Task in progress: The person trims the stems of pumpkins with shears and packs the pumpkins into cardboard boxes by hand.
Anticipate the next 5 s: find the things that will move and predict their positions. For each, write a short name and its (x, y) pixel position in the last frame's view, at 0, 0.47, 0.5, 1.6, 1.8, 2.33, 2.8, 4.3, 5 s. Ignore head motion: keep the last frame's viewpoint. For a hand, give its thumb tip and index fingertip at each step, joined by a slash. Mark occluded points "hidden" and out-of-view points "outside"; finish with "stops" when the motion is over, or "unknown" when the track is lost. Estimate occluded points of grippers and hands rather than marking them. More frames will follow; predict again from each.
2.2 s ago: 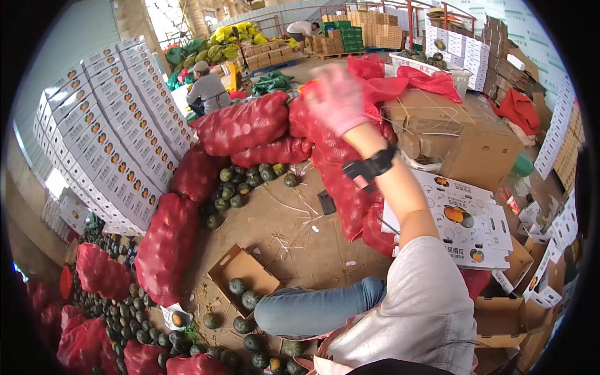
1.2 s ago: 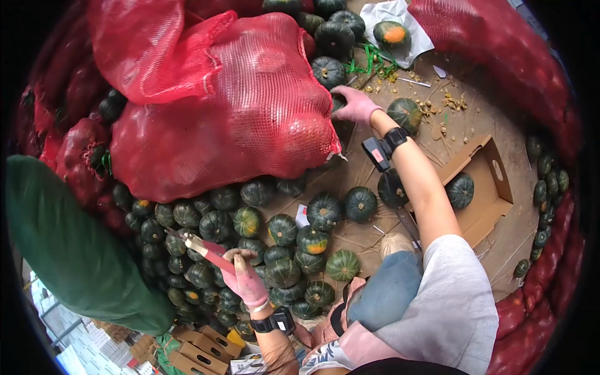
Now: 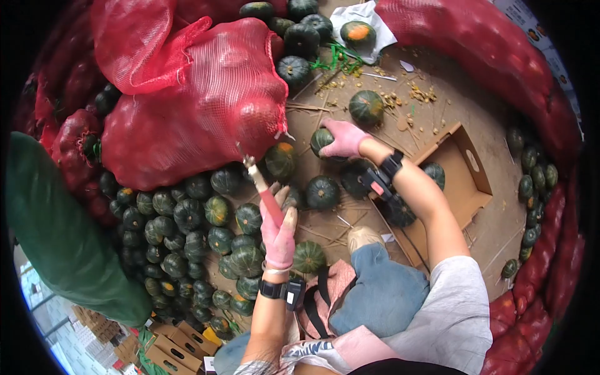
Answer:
red-handled pruning shears: (256, 175) (218, 209) (219, 206) (280, 171) (290, 181) (356, 132) (347, 206) (333, 189) (346, 170)
green striped pumpkin: (324, 142) (317, 132) stops
green pumpkin with an orange patch: (293, 71) (296, 67) (296, 67) (335, 218) (336, 237) (331, 237) (302, 225) (321, 221) (317, 213)
left hand: (292, 210)/(272, 186) (256, 225)/(245, 209) (257, 224)/(246, 208) (313, 216)/(315, 191) (323, 228)/(328, 207) (315, 226)/(327, 208) (261, 215)/(286, 193) (304, 219)/(306, 195) (305, 213)/(306, 190)
right hand: (324, 155)/(322, 131) (278, 84)/(281, 62) (280, 86)/(282, 63) (311, 177)/(293, 173) (301, 216)/(283, 192) (349, 160)/(341, 142) (368, 212)/(364, 184) (325, 218)/(336, 191) (340, 203)/(332, 189)

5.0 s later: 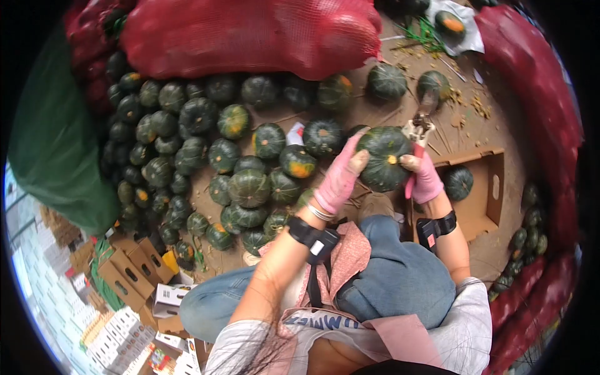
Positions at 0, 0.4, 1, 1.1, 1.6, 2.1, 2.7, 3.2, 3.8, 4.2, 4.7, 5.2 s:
red-handled pruning shears: (419, 131) (482, 206) (495, 203) (479, 184) (394, 140) (468, 220) (464, 217) (409, 158) (421, 132) (420, 128) (412, 145) (399, 146)
green pumpkin with an orange patch: (384, 158) (474, 214) (454, 212) stops
green pumpkin with a small orange spot: (298, 92) (295, 92) (298, 102) (296, 121) (361, 165) (445, 236) (434, 227) stops
dark green pumpkin with an orange patch: (298, 161) (298, 161) (298, 161) (298, 161) (298, 161) (298, 161) (298, 161) (298, 161) (298, 161) (298, 161) (298, 161) (314, 164)
left hand: (360, 154)/(363, 132) (308, 107)/(298, 77) (312, 108)/(293, 87) (282, 115)/(304, 102) (328, 151)/(334, 141) (362, 166)/(367, 162) (373, 182)/(375, 168) (405, 186)/(406, 182) (403, 164)/(398, 158) (402, 164)/(396, 160) (327, 151)/(327, 147) (313, 166)/(310, 147)
right hand: (403, 160)/(391, 143) (465, 222)/(484, 210) (480, 210)/(486, 204) (465, 194)/(472, 187) (374, 189)/(371, 154) (448, 241)/(460, 225) (448, 230)/(457, 220) (406, 184)/(395, 183) (403, 157)/(405, 144) (401, 155)/(407, 143) (404, 171)/(397, 158) (381, 182)/(380, 161)

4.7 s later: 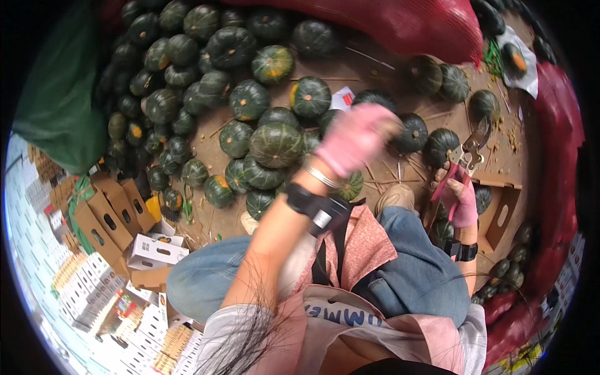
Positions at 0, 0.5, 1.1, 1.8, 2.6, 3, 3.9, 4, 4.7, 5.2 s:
red-handled pruning shears: (466, 157) (448, 151) (427, 141) (425, 148) (520, 230) (506, 212) (391, 63) (361, 45) (207, 74) (436, 152)
dark green pumpkin with an orange patch: (332, 124) (358, 139) (398, 154) (366, 165) stops
dark green pumpkin: (314, 39) (314, 39) (314, 39) (373, 75) (505, 218) (498, 197) stops
left hand: (398, 134)/(396, 129) (368, 142)/(363, 120) (341, 77)/(329, 66) (336, 53)/(377, 45) (448, 181)/(448, 168) (448, 190)/(453, 179) (424, 151)/(416, 159) (405, 137)/(398, 147) (267, 132)/(271, 127) (406, 227)/(400, 208)
right hand: (454, 180)/(445, 163) (429, 182)/(429, 159) (408, 171)/(421, 142) (432, 173)/(448, 146) (506, 217)/(508, 223) (496, 205)/(498, 215) (501, 239)/(505, 238) (509, 250)/(515, 249) (482, 226)/(483, 224) (394, 207)/(391, 146)

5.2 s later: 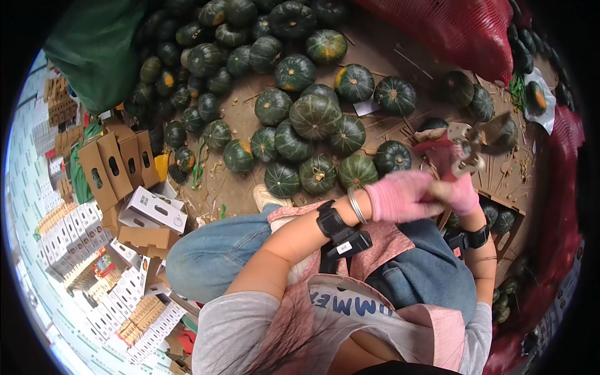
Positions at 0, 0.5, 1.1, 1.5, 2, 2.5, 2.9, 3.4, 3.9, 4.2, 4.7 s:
red-handled pruning shears: (464, 150) (446, 129) (452, 123) stops
olive green striped pumpkin: (315, 117) (319, 116) (317, 72) stops
grey-green striped pumpkin: (273, 107) (273, 107) (274, 105) (272, 106) (274, 103) (299, 99) (409, 133) (464, 171) (457, 159) (460, 159) (466, 155)
green striped pumpkin: hidden hidden hidden hidden hidden hidden hidden hidden (264, 55) (264, 55) (273, 80)
left hand: (432, 212)/(427, 196) (323, 136)/(305, 102) (271, 107)/(256, 101) (279, 120)/(251, 110) (291, 110)/(259, 88) (260, 102)/(305, 70) (415, 134)/(407, 107) (471, 176)/(471, 151) (286, 68)/(279, 52) (307, 81)/(301, 53) (284, 79)/(269, 64)
right hand: (427, 188)/(428, 135) (443, 147)/(462, 134) (460, 144)/(471, 125) (454, 159)/(461, 137) (449, 174)/(455, 150) (410, 166)/(416, 118) (416, 155)/(418, 121) (473, 182)/(474, 154) (472, 164)/(471, 147) (492, 169)/(472, 143) (469, 164)/(478, 142)

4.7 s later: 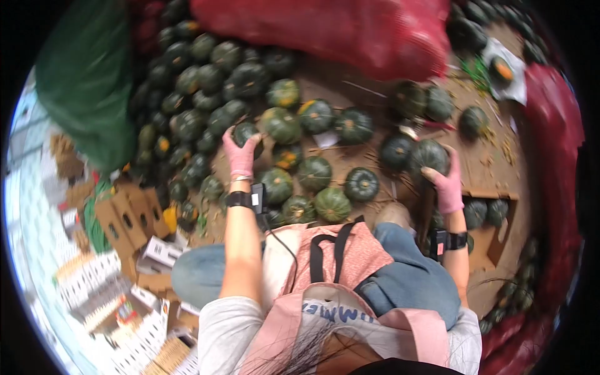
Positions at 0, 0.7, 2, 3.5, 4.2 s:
grey-green striped pumpkin: (428, 161) (464, 221) (486, 244) stops
green striped pumpkin: (246, 136) (323, 98) (330, 143) outside outside
left hand: (251, 135)/(239, 123) (273, 88)/(314, 78) (333, 159)/(329, 123) unknown
right hand: (427, 170)/(436, 145) (462, 225)/(470, 203) (450, 258)/(462, 247) unknown

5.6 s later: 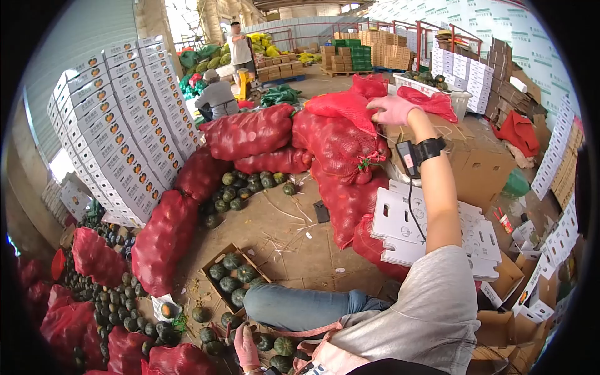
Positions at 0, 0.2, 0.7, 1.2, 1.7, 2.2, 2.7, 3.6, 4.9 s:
open brown cardboard box: (236, 277) (236, 277) (236, 277) (231, 277) (210, 285) outside hidden hidden hidden
left hand: (246, 329)/(246, 324) (244, 335)/(246, 331) (244, 361)/(242, 357) (252, 303)/(252, 300) (233, 303)/(234, 305) outside unknown
right hand: (374, 117)/(368, 106) (339, 138)/(328, 126) (224, 229)/(211, 226) (217, 255)/(213, 252) (169, 274)/(164, 271) outside unknown

